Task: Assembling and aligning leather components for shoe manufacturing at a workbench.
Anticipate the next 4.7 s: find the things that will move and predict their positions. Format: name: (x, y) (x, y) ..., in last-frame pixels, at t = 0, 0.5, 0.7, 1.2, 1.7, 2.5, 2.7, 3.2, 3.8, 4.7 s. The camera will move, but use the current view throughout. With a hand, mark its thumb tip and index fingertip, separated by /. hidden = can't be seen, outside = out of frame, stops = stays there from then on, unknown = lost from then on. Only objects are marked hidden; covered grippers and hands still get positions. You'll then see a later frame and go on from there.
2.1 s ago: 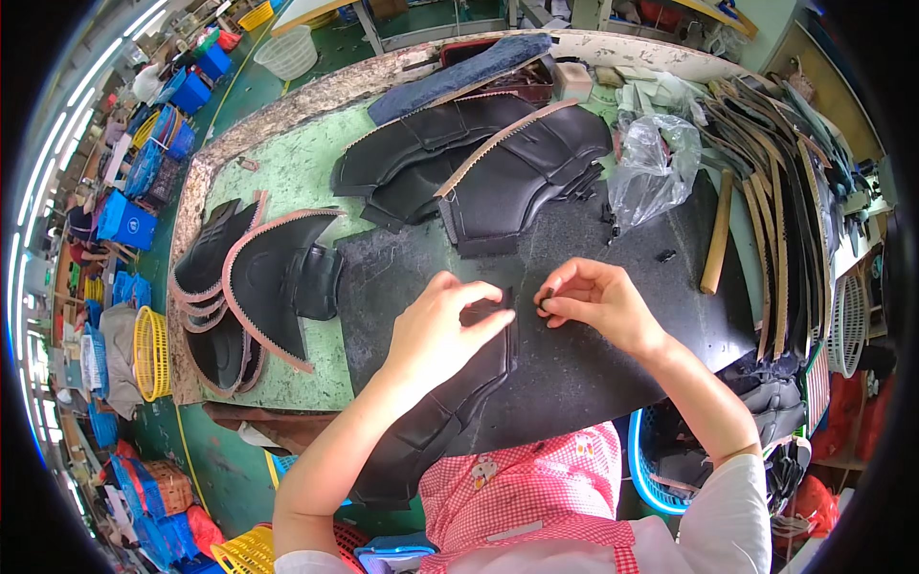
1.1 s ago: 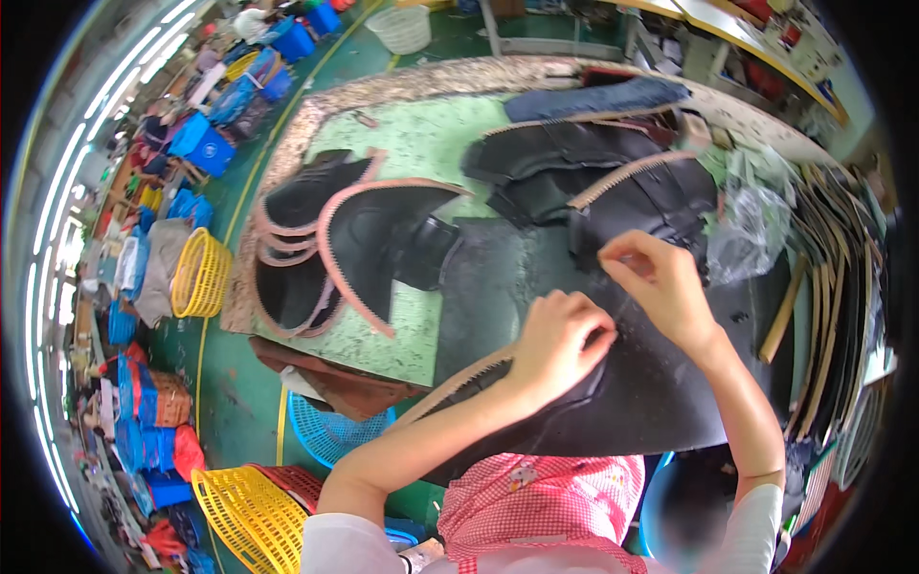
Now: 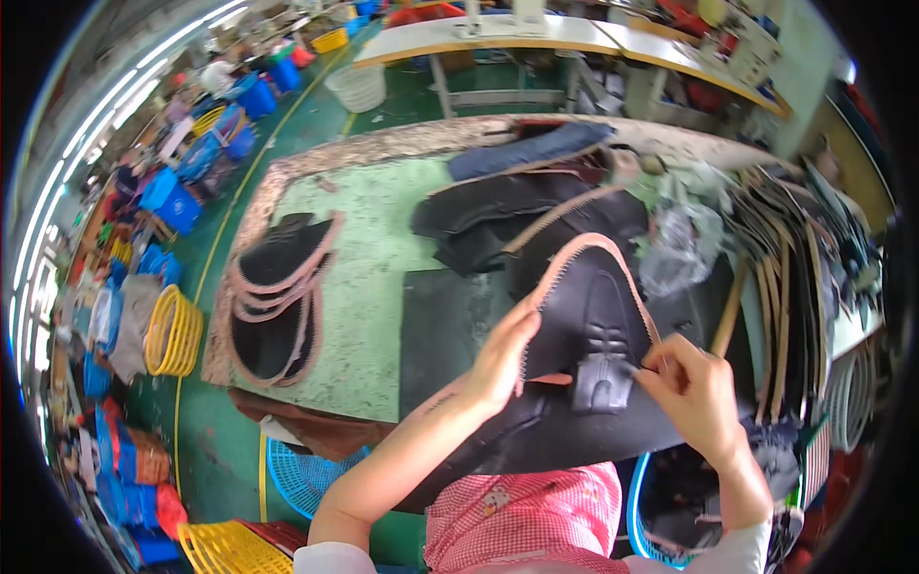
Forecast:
black leather shoe vamp with pink trim: (592, 319) (620, 312) (628, 323) (614, 322) (620, 314) (616, 311) (614, 312) (615, 313) (616, 317) (615, 328)
left hand: (536, 313)/(556, 290) (600, 330)/(591, 292) (600, 321)/(595, 272) (571, 337)/(578, 339) (580, 341)/(581, 327) (557, 339)/(554, 330) (548, 357)/(544, 348) (547, 350)/(547, 347) (552, 340)/(553, 342) (559, 352)/(560, 352)
right hand: (640, 385)/(657, 361) (601, 342)/(599, 342) (635, 321)/(649, 332) (637, 327)/(635, 315) (636, 334)/(614, 328) (595, 343)/(597, 333) (591, 343)/(595, 335) (588, 346)/(591, 338) (584, 362)/(589, 352) (583, 371)/(587, 361)

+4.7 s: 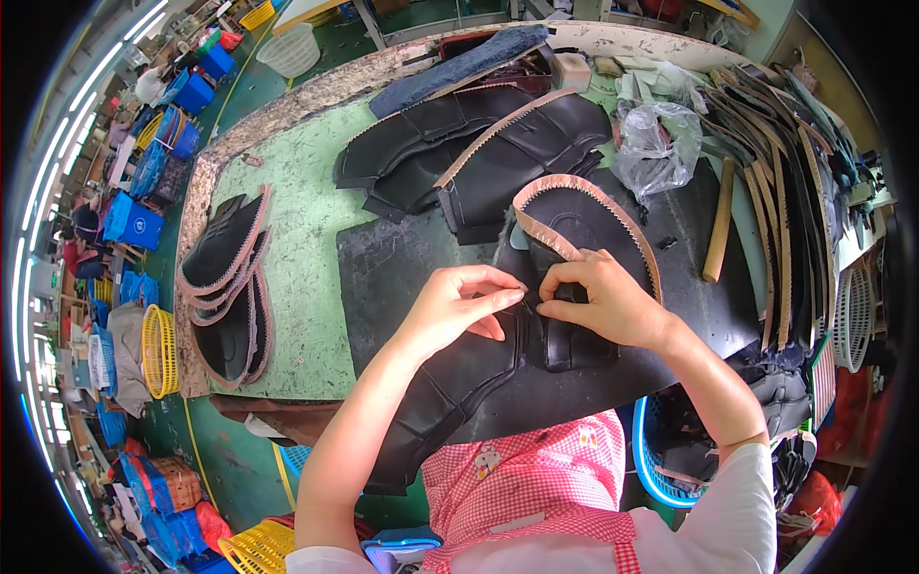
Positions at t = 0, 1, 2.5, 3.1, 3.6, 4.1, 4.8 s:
black leather shoe vamp with pink trim: (577, 255) (584, 264) (586, 277) (582, 280) (575, 276) stops
left hand: (515, 292)/(519, 290) (513, 309)/(518, 297) (522, 286)/(520, 290) (521, 295)/(513, 299) (518, 280)/(510, 269) (505, 282)/(503, 292) (503, 285)/(509, 279)
right hand: (547, 311)/(551, 299) (542, 317)/(545, 306) (529, 335)/(538, 327) (532, 348)/(559, 321) (529, 341)/(540, 323) (523, 308)/(537, 299) (545, 294)/(560, 322)

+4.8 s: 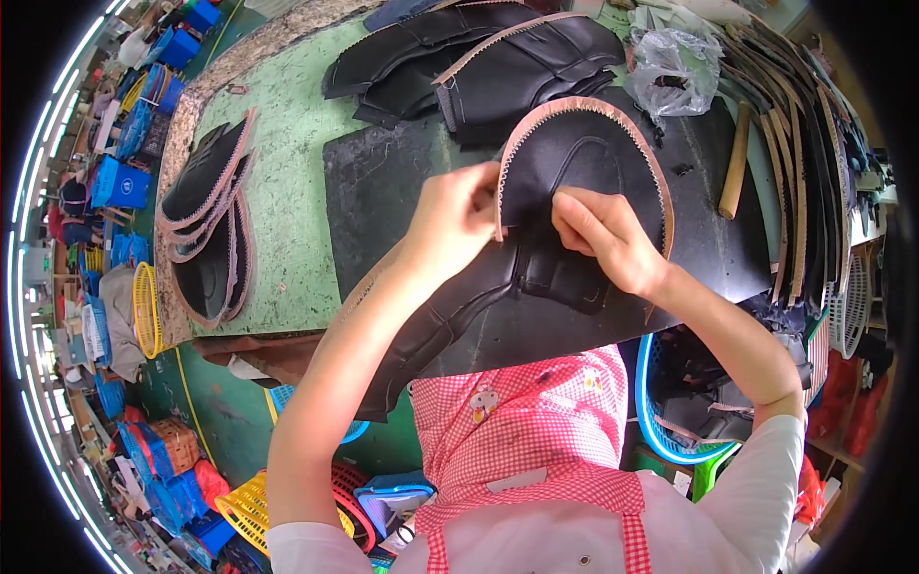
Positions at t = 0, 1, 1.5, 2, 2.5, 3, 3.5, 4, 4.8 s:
black leather shoe vamp with pink trim: (582, 189) hidden (801, 78) hidden hidden hidden hidden hidden hidden
long black leather side panel: (442, 304) (793, 103) (827, 168) hidden hidden hidden hidden hidden hidden
long black leather side panel: (526, 73) (526, 73) (550, 54) (425, 212) (413, 257) (424, 278) (429, 277) (427, 276) (402, 274)
small black zipper slider: hidden hidden hidden hidden hidden (604, 153) (519, 156) (489, 165) (483, 164)
left hand: (507, 196)/(514, 191) outside (519, 123)/(514, 39) (382, 322)/(378, 248) (513, 196)/(500, 150) (487, 182)/(484, 174) (494, 179)/(489, 181) (489, 175)/(485, 174) (232, 194)/(218, 174)
right hand: (556, 203)/(570, 239) (809, 98)/(825, 76) (829, 120)/(829, 125) (618, 173)/(597, 147) (613, 163)/(599, 147) (608, 164)/(589, 151) (524, 153)/(517, 165) (504, 173)/(509, 175) (572, 167)/(563, 164)

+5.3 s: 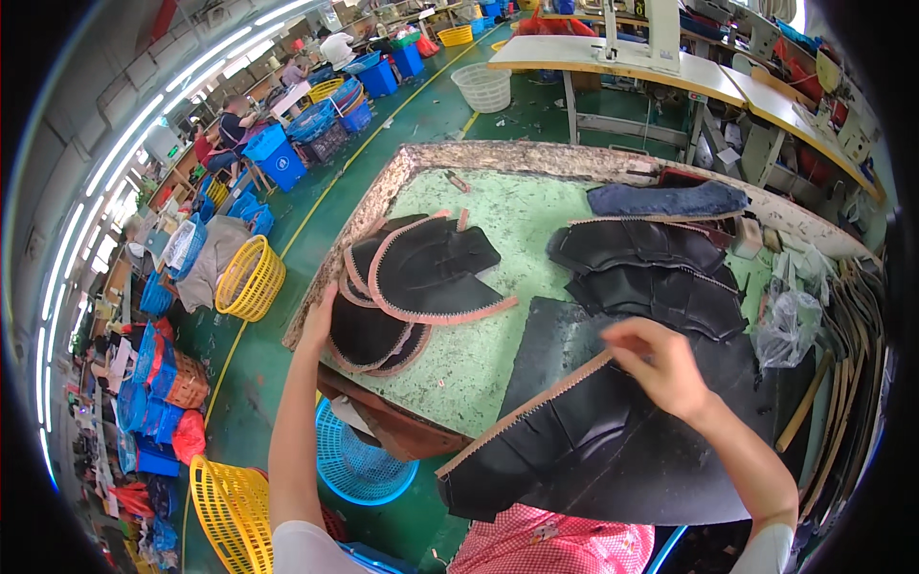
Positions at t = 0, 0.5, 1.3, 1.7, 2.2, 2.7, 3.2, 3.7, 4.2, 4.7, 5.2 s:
black leather shoe vamp with pink trim: (434, 270) (455, 285) (484, 270) (484, 270) (484, 270) (468, 272) (479, 256) (696, 423) (698, 427) (711, 419) (706, 415)
stack of pink-trimmed black vamps: (376, 319) (432, 264) (502, 270) stops
left hand: (335, 287)/(319, 304) (449, 231)/(446, 217) (404, 207)/(406, 206) (617, 271)/(639, 263) (719, 368)/(728, 353) (442, 283)/(409, 261) (443, 218)/(436, 183) (675, 389)/(667, 365) (687, 366)/(674, 346) (689, 417)/(695, 371) (650, 413)/(674, 388)
right hand: (618, 353)/(610, 334) (496, 298)/(531, 265) (563, 309)/(570, 287) (753, 363)/(750, 357) (759, 419)/(758, 409) (673, 417)/(670, 402) (746, 418)/(745, 404) (611, 459)/(672, 417) (670, 428)/(676, 435) (677, 442)/(670, 441) (704, 417)/(711, 408)

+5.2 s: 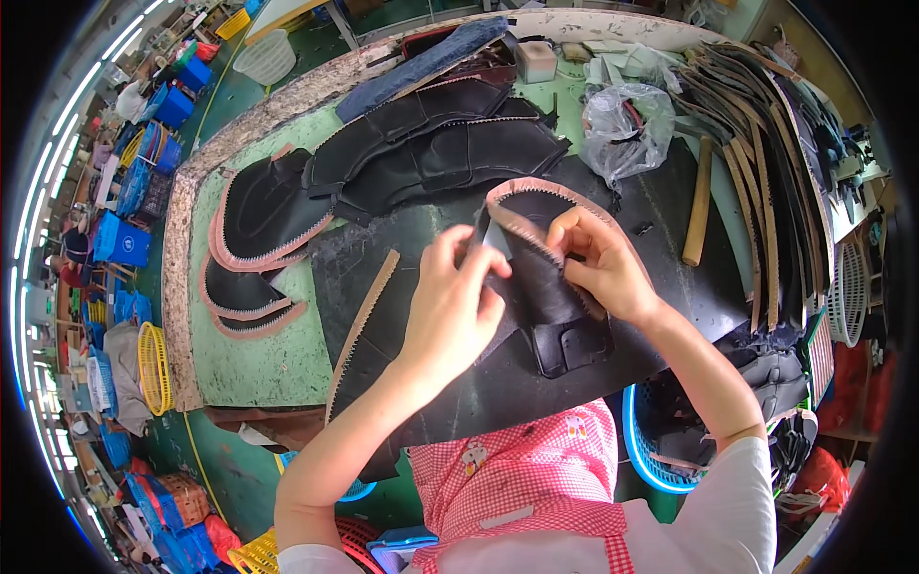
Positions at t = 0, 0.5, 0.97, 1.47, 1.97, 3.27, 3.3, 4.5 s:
long black leather side panel: (381, 352) (381, 352) (381, 352) (381, 352) (389, 370) (428, 378) stops
small black zipper slider: (438, 262) (438, 262) (438, 262) (440, 271) (442, 278) (505, 304) (505, 303) (502, 312)
left hand: (484, 295)/(495, 256) (514, 301)/(502, 290) (522, 308)/(517, 295) (486, 277)/(489, 259) (425, 269)/(427, 267) (493, 304)/(497, 302) (494, 306)/(498, 304) (489, 315)/(493, 313)
right hand: (555, 270)/(556, 257) (544, 285)/(527, 225) (570, 278)/(542, 280) (539, 313)/(538, 297) (530, 307)/(534, 295) (523, 330)/(526, 318) stops

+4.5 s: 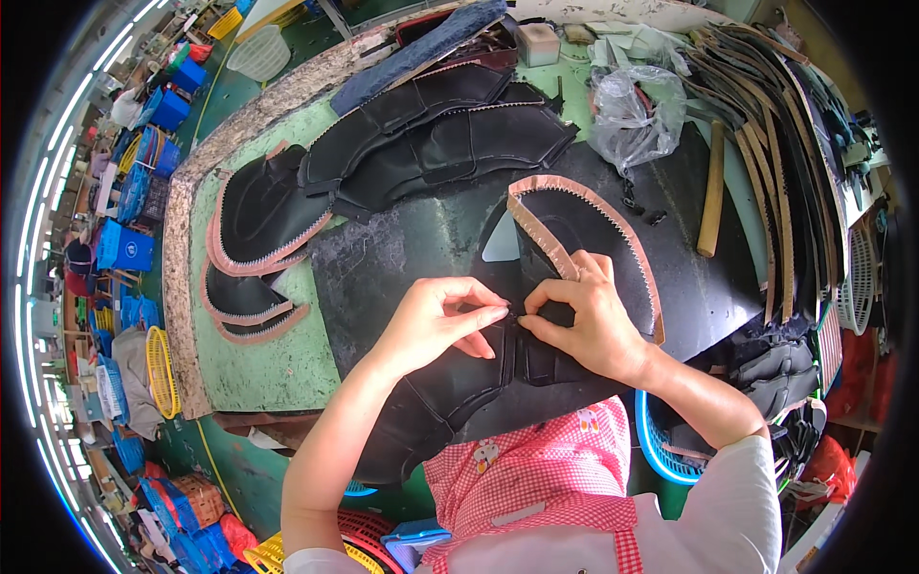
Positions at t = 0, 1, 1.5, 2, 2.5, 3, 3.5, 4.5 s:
long black leather side panel: (438, 387) (442, 383) (441, 393) (439, 402) (441, 406) (443, 400) (442, 400) (450, 399)
left hand: (499, 312)/(503, 309) (513, 301)/(510, 307) (510, 299)/(510, 304) (509, 296)/(510, 294) (492, 298)/(492, 293) (490, 302)/(492, 299) (490, 303)/(492, 294) (505, 295)/(503, 301)
right hand: (530, 325)/(535, 314) (535, 329)/(537, 302) (529, 325)/(526, 313) (529, 360)/(527, 342) (541, 367)/(532, 356) (568, 314)/(558, 321) (536, 392)/(514, 366) (535, 320)/(521, 277)

